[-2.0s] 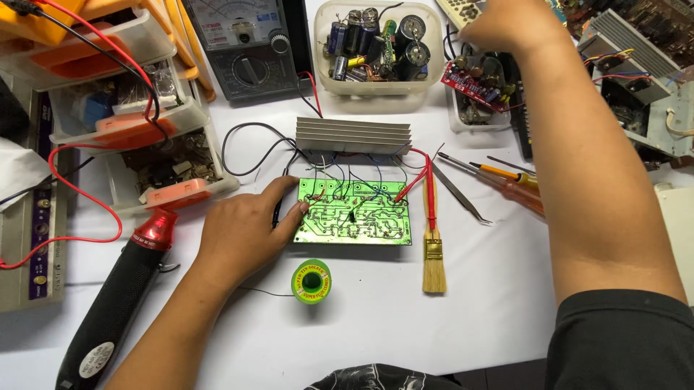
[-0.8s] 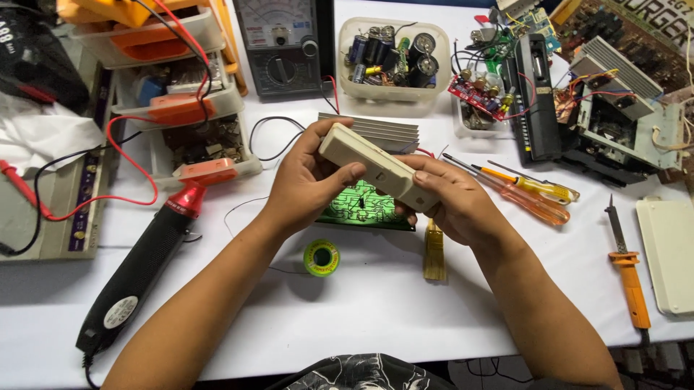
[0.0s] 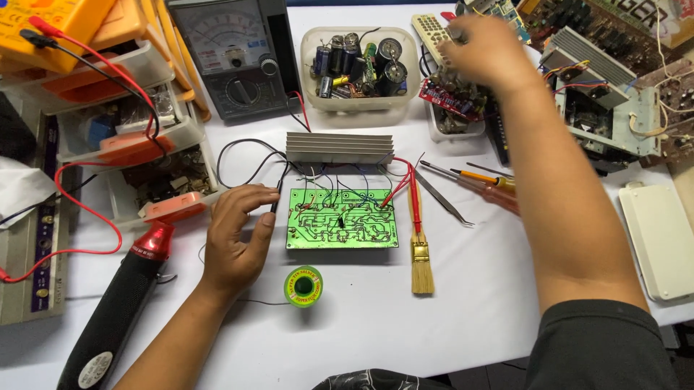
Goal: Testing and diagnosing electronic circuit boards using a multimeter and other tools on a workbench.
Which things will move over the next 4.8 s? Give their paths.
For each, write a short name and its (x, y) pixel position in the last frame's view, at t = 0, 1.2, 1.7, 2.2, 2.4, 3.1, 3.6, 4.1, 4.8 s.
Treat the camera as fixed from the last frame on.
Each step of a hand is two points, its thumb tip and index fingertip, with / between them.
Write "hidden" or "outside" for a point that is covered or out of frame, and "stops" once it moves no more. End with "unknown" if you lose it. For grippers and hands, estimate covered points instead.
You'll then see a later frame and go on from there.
long black plastic panel: hidden (506, 70) (555, 60) (585, 39) (542, 46) (493, 62) (497, 71) stops
left hand: (270, 215)/(276, 201) (270, 219)/(279, 210) (271, 222)/(279, 211) (270, 221)/(278, 209) (271, 221)/(279, 210) (272, 220)/(281, 209) (274, 211)/(283, 196) (274, 210)/(275, 187) (279, 193)/(278, 173)
right hand: (444, 47)/(456, 21) (508, 121)/(519, 97) (547, 85)/(584, 48) (577, 55)/(601, 45) (536, 74)/(568, 35) (502, 93)/(514, 64) (454, 193)/(453, 184) (415, 258)/(413, 243) (473, 148)/(454, 130)

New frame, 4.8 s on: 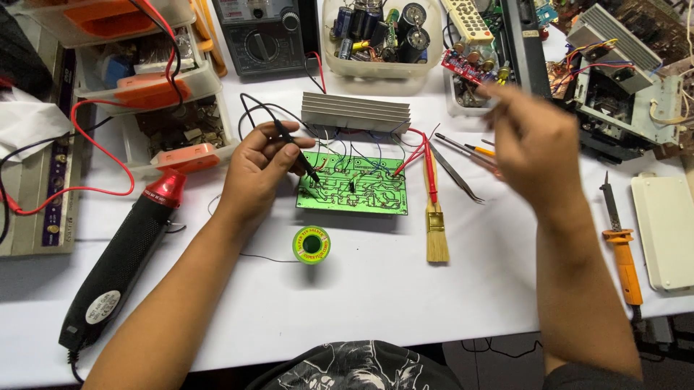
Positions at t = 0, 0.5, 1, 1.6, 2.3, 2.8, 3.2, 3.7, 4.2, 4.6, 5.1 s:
red circuit board with potentiometers: (470, 71) (468, 65) outside (392, 116) (429, 99) (415, 105) (398, 113) (399, 113) (399, 112) (505, 44) (470, 60)
right hand: (495, 112)/(478, 92) (475, 82)/(473, 41) outside (389, 129)/(405, 77) (428, 109)/(463, 71) (411, 117)/(434, 80) (395, 129)/(415, 92) (395, 131)/(417, 92) (397, 130)/(418, 91) (504, 57)/(526, 12) (476, 70)/(461, 52)

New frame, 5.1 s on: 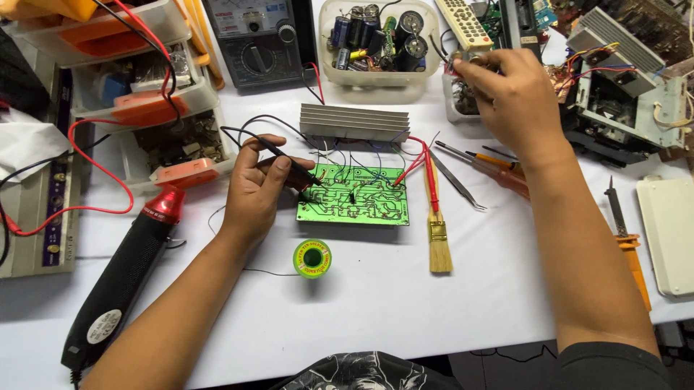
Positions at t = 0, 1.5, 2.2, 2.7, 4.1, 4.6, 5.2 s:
red circuit board with potentiometers: (468, 69) (469, 85) stops
black multimeter probe: (291, 163) (279, 156) (293, 169) (304, 176) (299, 166) (297, 169) (298, 163)
red multimeter probe: (433, 185) (502, 141) (403, 152) (410, 153) (414, 146) (409, 148) (413, 155)
left hand: (285, 158)/(281, 147) (277, 158)/(266, 128) (291, 172)/(280, 159) (304, 182)/(295, 169) (297, 170)/(289, 160) stops
right hand: (475, 79)/(459, 62) (488, 143)/(492, 135) (399, 151)/(396, 147) (404, 152)/(401, 149) (407, 146)/(405, 144) (404, 147)/(403, 146) (403, 159)/(402, 156)

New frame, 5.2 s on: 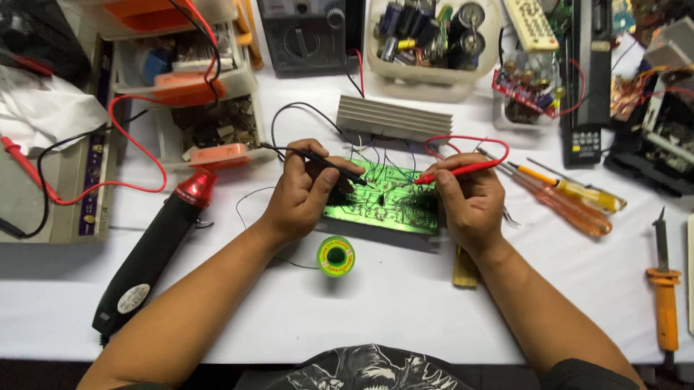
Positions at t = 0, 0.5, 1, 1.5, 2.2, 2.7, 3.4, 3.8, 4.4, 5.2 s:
black multimeter probe: (333, 167) (335, 172) (333, 174) (334, 171) (320, 162) (331, 169) (335, 170) (301, 158) (310, 160) (313, 160)
red multimeter probe: (453, 171) (449, 174) (441, 175) stops
left hand: (333, 176)/(327, 163) (333, 176)/(326, 165) (334, 180)/(329, 169) (331, 176)/(325, 162) (316, 163)/(308, 147) (334, 174)/(332, 152) (337, 175)/(336, 153) (302, 158)/(295, 131) (315, 160)/(310, 132) (318, 162)/(312, 133)
right hand: (441, 173)/(441, 169) (436, 173)/(433, 167) (429, 175)/(425, 165) stops

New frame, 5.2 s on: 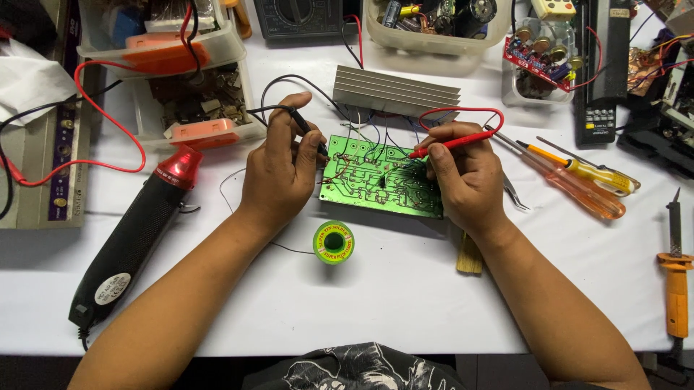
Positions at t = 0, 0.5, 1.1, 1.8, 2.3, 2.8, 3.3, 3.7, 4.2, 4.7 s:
red multimeter probe: (449, 144) (443, 144) (441, 144) (435, 148) (438, 147) (437, 146) (438, 121) (405, 117) (379, 121) (373, 130)
left hand: (314, 134)/(306, 100) (315, 132)/(305, 95) (312, 134)/(302, 97) (316, 139)/(298, 88) stops
right hand: (439, 146)/(433, 136) (433, 144)/(429, 144) (428, 141)/(425, 141) (417, 148)/(418, 145) (429, 143)/(429, 142) (427, 144)/(427, 143) (429, 122)/(427, 117) (395, 120)/(391, 116) (362, 128)/(361, 125) (356, 134)/(354, 129)

